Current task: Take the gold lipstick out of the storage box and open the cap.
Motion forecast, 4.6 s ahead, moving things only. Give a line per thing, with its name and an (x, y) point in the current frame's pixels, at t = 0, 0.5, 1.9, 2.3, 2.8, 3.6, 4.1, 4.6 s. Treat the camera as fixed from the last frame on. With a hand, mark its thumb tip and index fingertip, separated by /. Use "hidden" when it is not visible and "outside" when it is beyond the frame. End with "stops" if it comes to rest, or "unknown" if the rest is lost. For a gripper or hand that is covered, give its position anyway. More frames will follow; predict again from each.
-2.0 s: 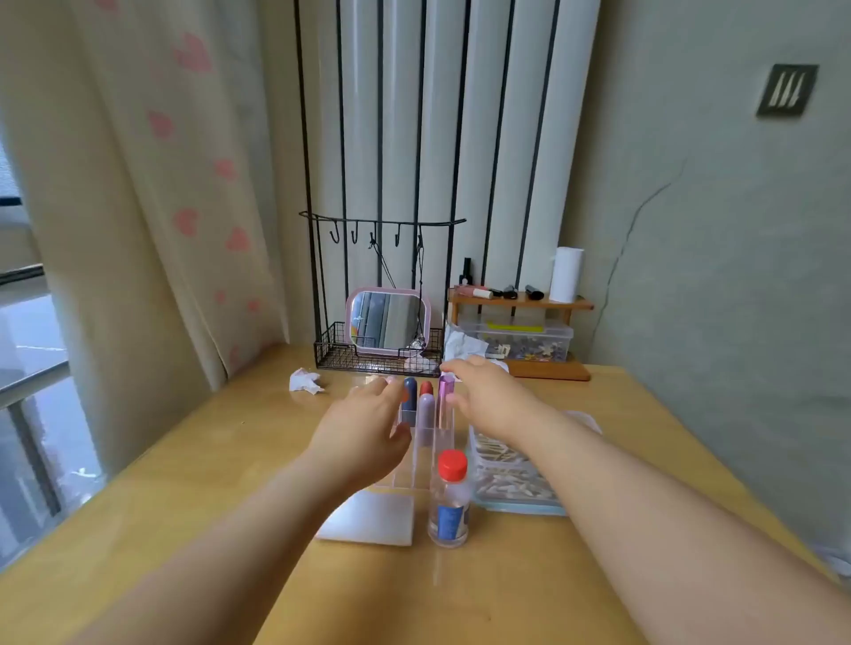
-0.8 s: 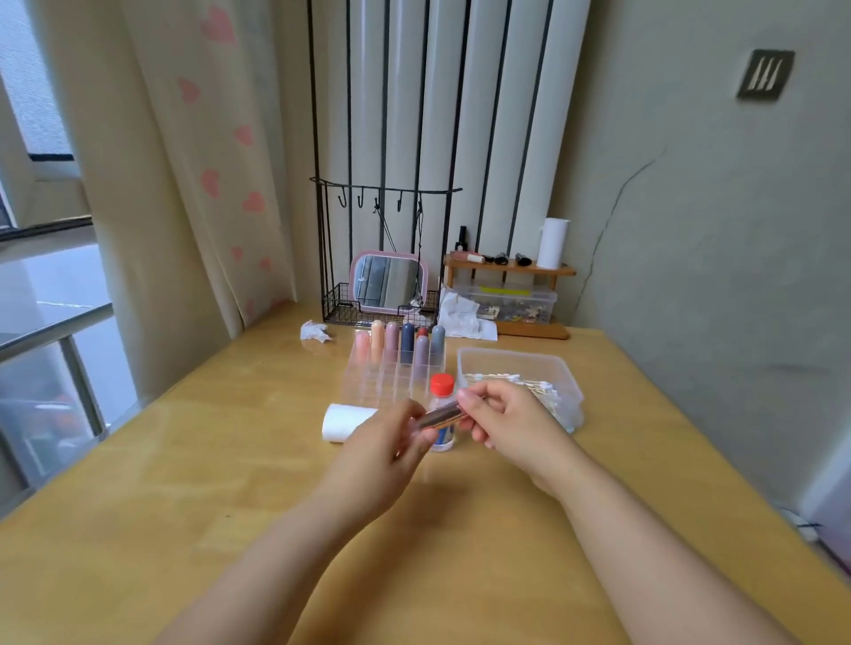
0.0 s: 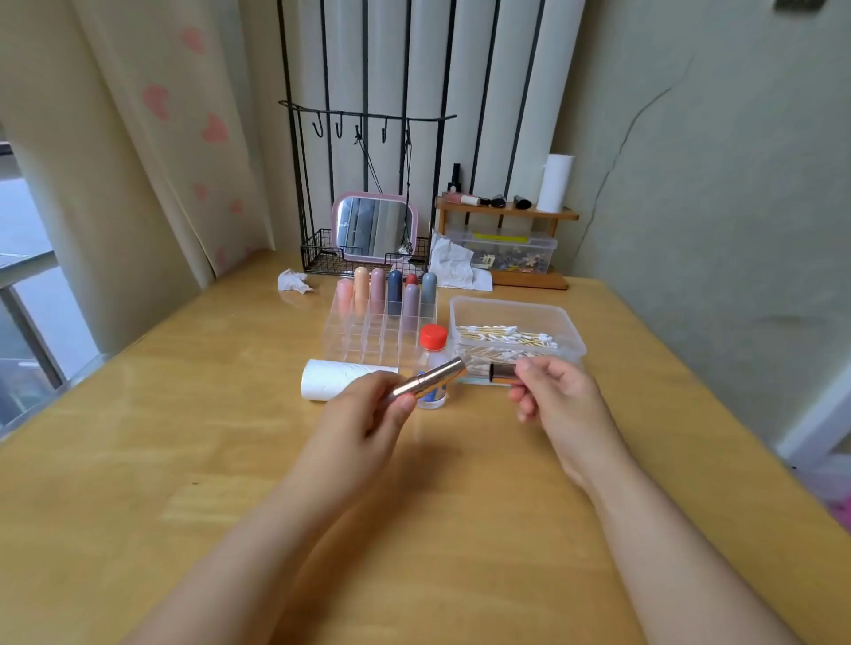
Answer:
gold lipstick: (418, 386) (393, 368) (406, 380) (417, 405) (411, 409) (406, 410) (412, 410) (415, 411)
purple metallic lipstick cap: (507, 374) (469, 426) hidden (468, 424) stops
left hand: (410, 390)/(411, 398) (383, 386)/(400, 389) (423, 387)/(424, 392) (413, 388)/(430, 375) (418, 394)/(433, 385) (408, 392)/(426, 384) (416, 395)/(432, 385) (419, 391)/(439, 405)
right hand: (516, 364)/(515, 374) (468, 434)/(466, 422) (413, 426)/(394, 425) (424, 459)/(399, 456) (422, 463)/(398, 447) (415, 468)/(384, 463) (405, 447)/(381, 457) (409, 453)/(393, 459)

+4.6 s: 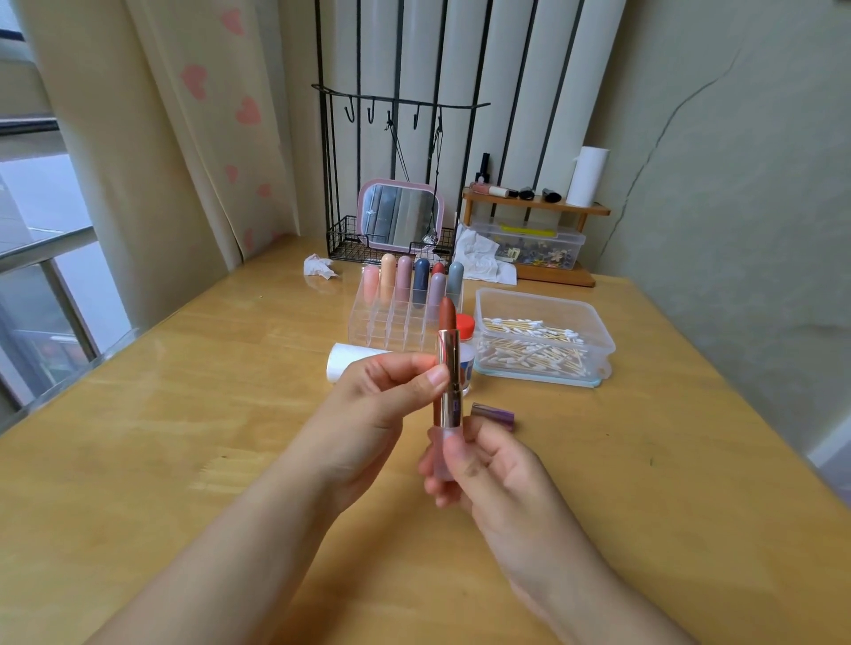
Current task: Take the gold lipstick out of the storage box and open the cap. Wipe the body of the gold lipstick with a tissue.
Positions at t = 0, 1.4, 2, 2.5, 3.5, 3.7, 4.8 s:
white tissue roll: (360, 363) (360, 363) (385, 376) (355, 413) (405, 580) (414, 547) (389, 372)
white tissue sheet: hidden hidden hidden hidden (485, 524) (494, 559) (554, 429)
left hand: (454, 376)/(472, 392) (389, 395)/(396, 386) (380, 380)/(398, 338) (359, 393)/(356, 362) (434, 481)/(420, 475) (432, 464)/(415, 464) (379, 378)/(398, 331)
right hand: (441, 438)/(423, 444) (443, 443)/(444, 432) (485, 445)/(496, 426) (437, 461)/(441, 444) (504, 453)/(500, 455) (530, 527)/(488, 482) (580, 383)/(576, 408)

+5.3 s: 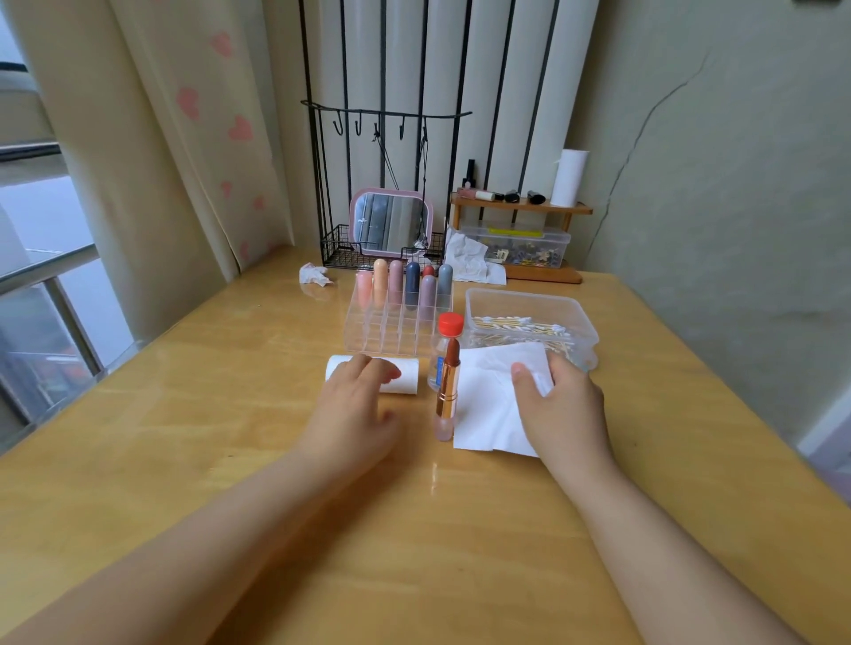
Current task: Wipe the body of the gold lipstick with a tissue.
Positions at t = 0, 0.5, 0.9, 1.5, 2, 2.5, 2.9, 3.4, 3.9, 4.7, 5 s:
gold lipstick: (447, 396) (446, 390) (465, 370) (460, 387) (488, 382) (492, 380) (495, 381) (496, 382) (494, 380) (500, 385) (497, 387)
white tissue sheet: (501, 399) (500, 404) (487, 388) (469, 402) (480, 400) (481, 397) (488, 391) (488, 390) (489, 386) (501, 386) (498, 382)
left hand: (393, 409)/(397, 374) (455, 399)/(455, 404) (485, 387)/(475, 390) (480, 411)/(466, 414) (484, 419)/(493, 419) (490, 428)/(481, 424) (496, 423)/(495, 430) (485, 403)/(496, 428) (492, 429)/(498, 426) (489, 416)/(497, 440) (497, 428)/(487, 423)
right hand: (524, 363)/(533, 392) (516, 373)/(508, 380) (490, 368)/(485, 360) (476, 371)/(448, 378) (483, 373)/(463, 379) (488, 365)/(466, 372) (498, 361)/(480, 368) (500, 359)/(477, 353) (504, 354)/(482, 359) (518, 345)/(497, 362) (517, 350)/(491, 351)

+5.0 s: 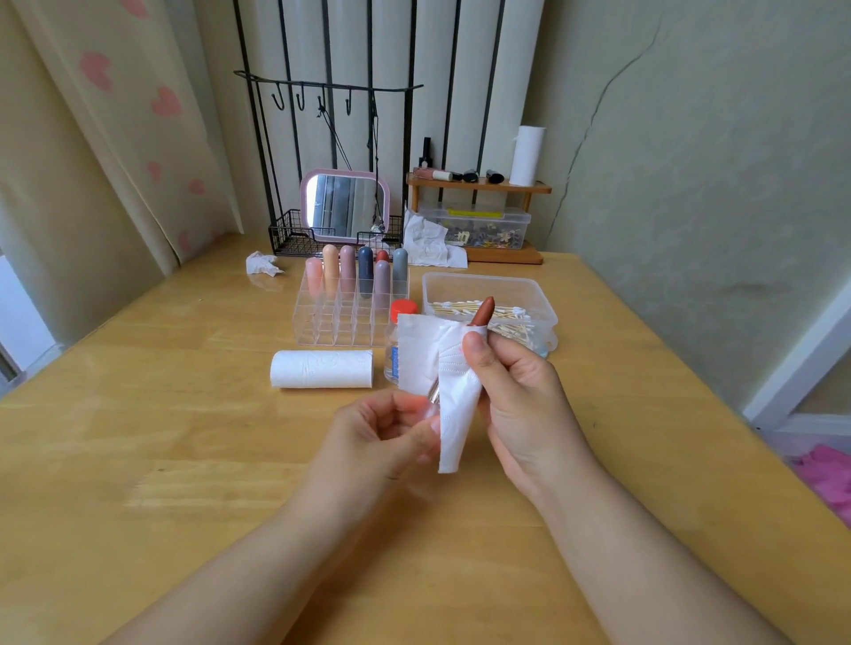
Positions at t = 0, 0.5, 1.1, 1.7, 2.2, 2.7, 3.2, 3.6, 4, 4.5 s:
gold lipstick: (447, 378) (446, 376) (449, 377) (453, 376) (448, 368) (444, 363) stops
white tissue sheet: (448, 372) (448, 372) (451, 375) (455, 376) (451, 372) (446, 377) (442, 375) (432, 377) (435, 382) (434, 387)
left hand: (449, 421)/(439, 415) (441, 408)/(437, 411) (432, 400)/(442, 423) (435, 402)/(456, 431) (437, 391)/(445, 412) (433, 392)/(435, 411) (432, 387)/(420, 405) (427, 404)/(410, 401) (435, 397)/(418, 389) (424, 398)/(416, 391)
right hand: (467, 337)/(441, 339) (463, 328)/(443, 341) (465, 329)/(443, 344) (466, 323)/(453, 347) (470, 336)/(445, 348) (461, 338)/(439, 350) (456, 338)/(436, 349) (444, 342)/(425, 351) (448, 338)/(430, 358) (440, 345)/(423, 362)

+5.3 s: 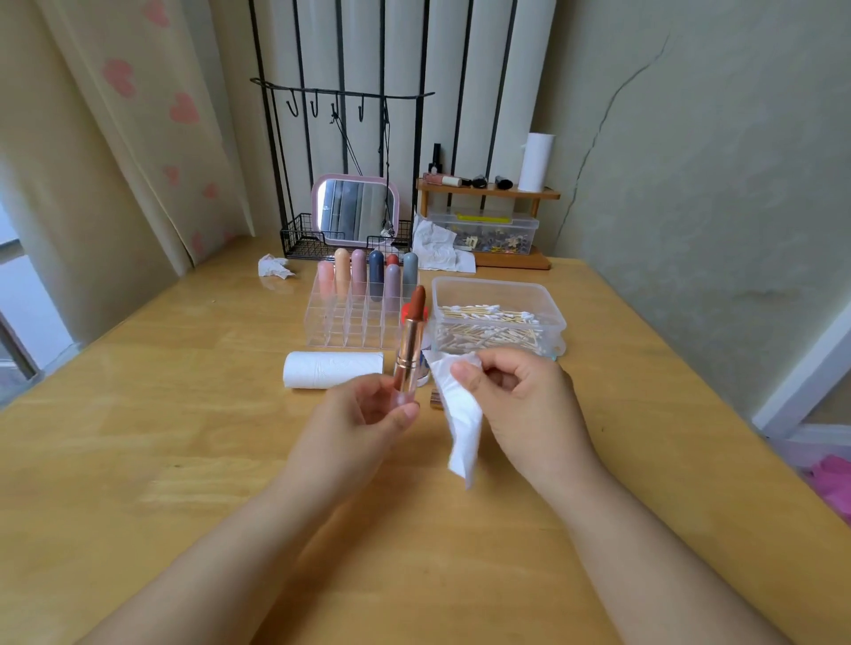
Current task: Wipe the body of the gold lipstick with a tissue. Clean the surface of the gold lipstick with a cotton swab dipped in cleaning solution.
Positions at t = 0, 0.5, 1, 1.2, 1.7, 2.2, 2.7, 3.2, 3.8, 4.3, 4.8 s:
gold lipstick: (407, 359) (361, 363) (370, 384) stops
white tissue sheet: (460, 406) (427, 418) (447, 420) stops
small clear bottle with blue label: (419, 359) (419, 359) (419, 359) (419, 359) (407, 349) (445, 308) (450, 463) (435, 482) (408, 485) (436, 469) (468, 421)
red bottle cap: (411, 313) (411, 313) (411, 313) (411, 313) (415, 313) (466, 260) (492, 396) (481, 417) (465, 443) (539, 374) (531, 417)
left hand: (416, 405)/(416, 400) (377, 404)/(374, 400) (382, 421)/(376, 419) (382, 420)/(377, 419) (383, 425)/(379, 412) (338, 425)/(327, 399) (487, 464)/(458, 406) (473, 485)/(465, 451) (439, 490)/(440, 448) (462, 459)/(450, 447) (480, 428)/(467, 406)
right hand: (452, 365)/(448, 372) (403, 449)/(394, 430) (427, 315)/(420, 275) (406, 308)/(402, 278) (404, 321)/(403, 301) (446, 272)/(445, 251) (466, 396)/(485, 407) (458, 418)/(463, 435) (443, 449)/(446, 427) (532, 395)/(531, 362) (518, 393)/(523, 370)

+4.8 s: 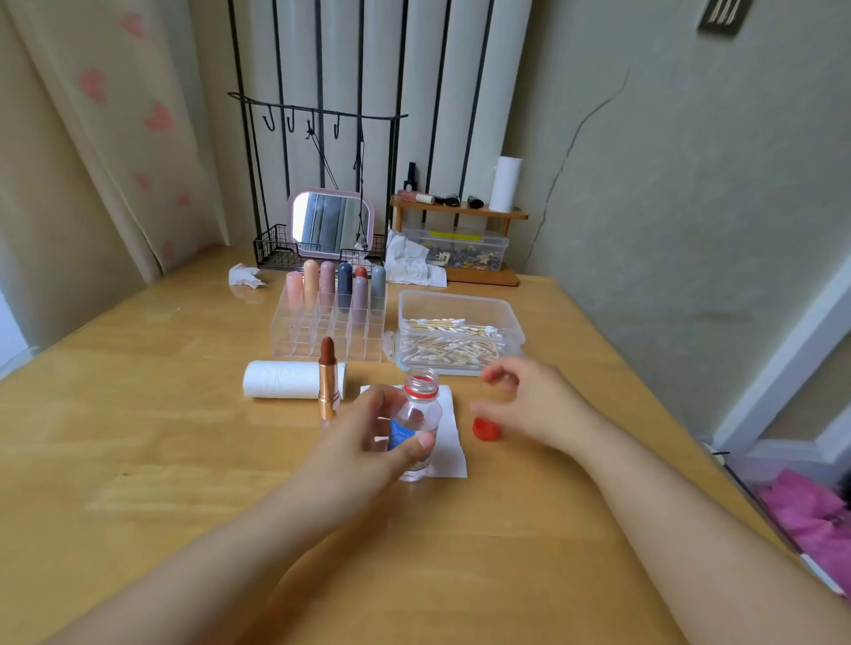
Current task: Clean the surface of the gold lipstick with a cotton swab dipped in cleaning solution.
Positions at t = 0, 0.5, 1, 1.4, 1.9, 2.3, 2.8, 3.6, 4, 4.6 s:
small clear bottle with blue label: (414, 428) (428, 391) (441, 389) (445, 387) (434, 396) (392, 419) (366, 455) (361, 458) (318, 464) (193, 333)
cotton swab: hidden hidden hidden hidden (474, 309) (493, 337) (464, 424) (449, 427) (453, 396) (401, 352)
left hand: (430, 436)/(420, 415) (450, 393)/(435, 370) (458, 395)/(443, 370) (466, 390)/(451, 369) (453, 397)/(440, 379) (426, 430)/(403, 388) (391, 478)/(389, 412) (386, 481)/(377, 418) (360, 486)/(336, 435) (216, 341)/(205, 326)
right hand: (473, 403)/(479, 382) (464, 341)/(447, 343) (459, 353)/(450, 350) (458, 337)/(454, 336) (476, 316)/(476, 317) (484, 337)/(482, 340) (473, 424)/(462, 429) (455, 431)/(444, 433) (459, 404)/(457, 411) (407, 358)/(401, 363)

